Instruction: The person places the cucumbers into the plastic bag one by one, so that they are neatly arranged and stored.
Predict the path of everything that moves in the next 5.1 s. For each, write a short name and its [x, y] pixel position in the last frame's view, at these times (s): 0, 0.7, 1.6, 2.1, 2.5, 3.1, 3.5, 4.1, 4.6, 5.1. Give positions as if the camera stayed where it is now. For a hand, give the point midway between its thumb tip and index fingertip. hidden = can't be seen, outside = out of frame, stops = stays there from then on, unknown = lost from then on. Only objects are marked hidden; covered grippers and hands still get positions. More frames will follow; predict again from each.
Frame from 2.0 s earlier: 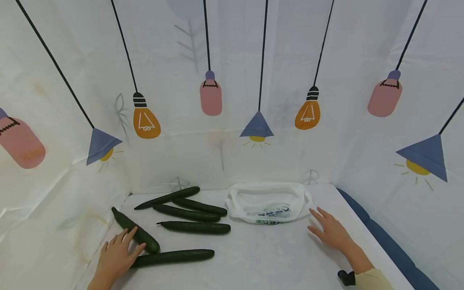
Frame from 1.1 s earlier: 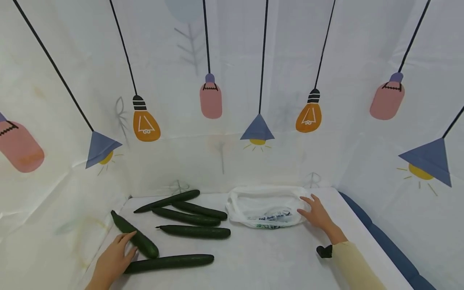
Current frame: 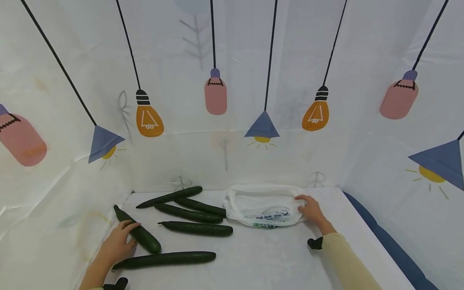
dark green cucumber: [138, 231] [142, 228] [143, 228] [143, 227] [148, 214] [181, 197] [199, 192] [220, 190] [236, 194] [252, 196]
left hand: [135, 236] [141, 233] [144, 234] [145, 232] [153, 219] [185, 201] [205, 195] [228, 194] [241, 198] [259, 200]

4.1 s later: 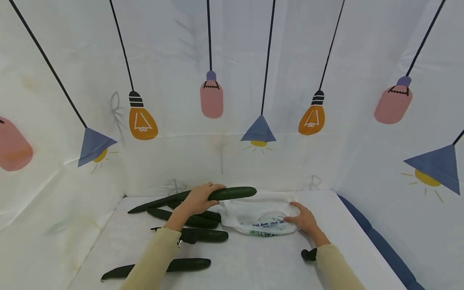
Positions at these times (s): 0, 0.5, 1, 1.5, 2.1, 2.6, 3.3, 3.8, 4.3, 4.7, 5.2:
dark green cucumber: [215, 194] [232, 198] [248, 201] [264, 200] [264, 200] [259, 201] stops
left hand: [223, 198] [237, 202] [255, 204] [271, 203] [271, 204] [267, 205] [263, 206] [252, 202] [228, 205] [209, 218] [178, 240]

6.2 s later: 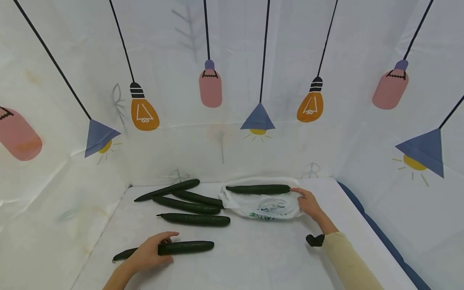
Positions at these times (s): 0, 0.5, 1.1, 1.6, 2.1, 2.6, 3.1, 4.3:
dark green cucumber: [164, 249] [164, 248] [167, 243] [176, 234] [186, 224] [196, 218] [204, 216] [214, 209]
left hand: [175, 250] [176, 252] [179, 246] [186, 237] [195, 227] [205, 222] [212, 220] [221, 214]

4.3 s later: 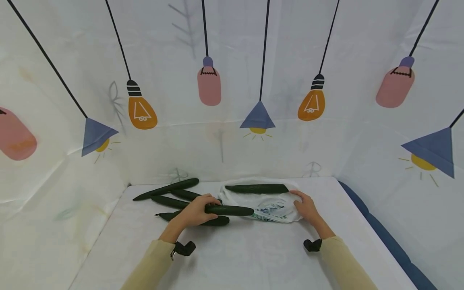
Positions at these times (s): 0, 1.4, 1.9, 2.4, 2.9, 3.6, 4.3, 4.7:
dark green cucumber: [212, 209] [228, 202] [235, 201] [245, 196] [253, 189] [273, 185] [268, 190] [264, 192]
left hand: [220, 214] [237, 206] [244, 205] [254, 201] [263, 193] [280, 188] [276, 194] [272, 196]

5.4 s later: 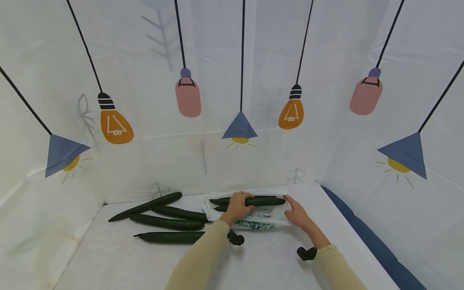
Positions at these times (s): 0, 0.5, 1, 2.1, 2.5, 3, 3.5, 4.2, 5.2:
left hand: [255, 204] [254, 206] [254, 208] [239, 215] [226, 217] [207, 225] [197, 233] [184, 239] [181, 241]
right hand: [288, 206] [289, 204] [289, 206] [285, 212] [282, 214] stops

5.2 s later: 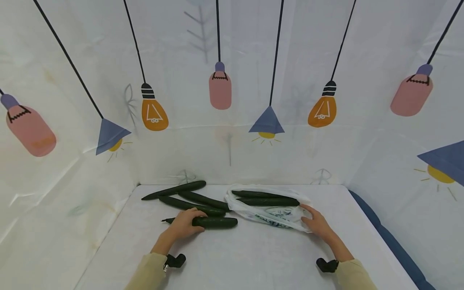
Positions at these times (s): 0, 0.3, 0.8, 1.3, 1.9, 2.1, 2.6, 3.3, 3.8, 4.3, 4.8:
dark green cucumber: [201, 222] [203, 220] [210, 220] [216, 218] [229, 207] [234, 205] [243, 201] [263, 198] [285, 194] [283, 197] [276, 200]
left hand: [205, 226] [207, 225] [213, 224] [220, 222] [234, 210] [238, 208] [247, 203] [268, 202] [288, 198] [288, 201] [282, 204]

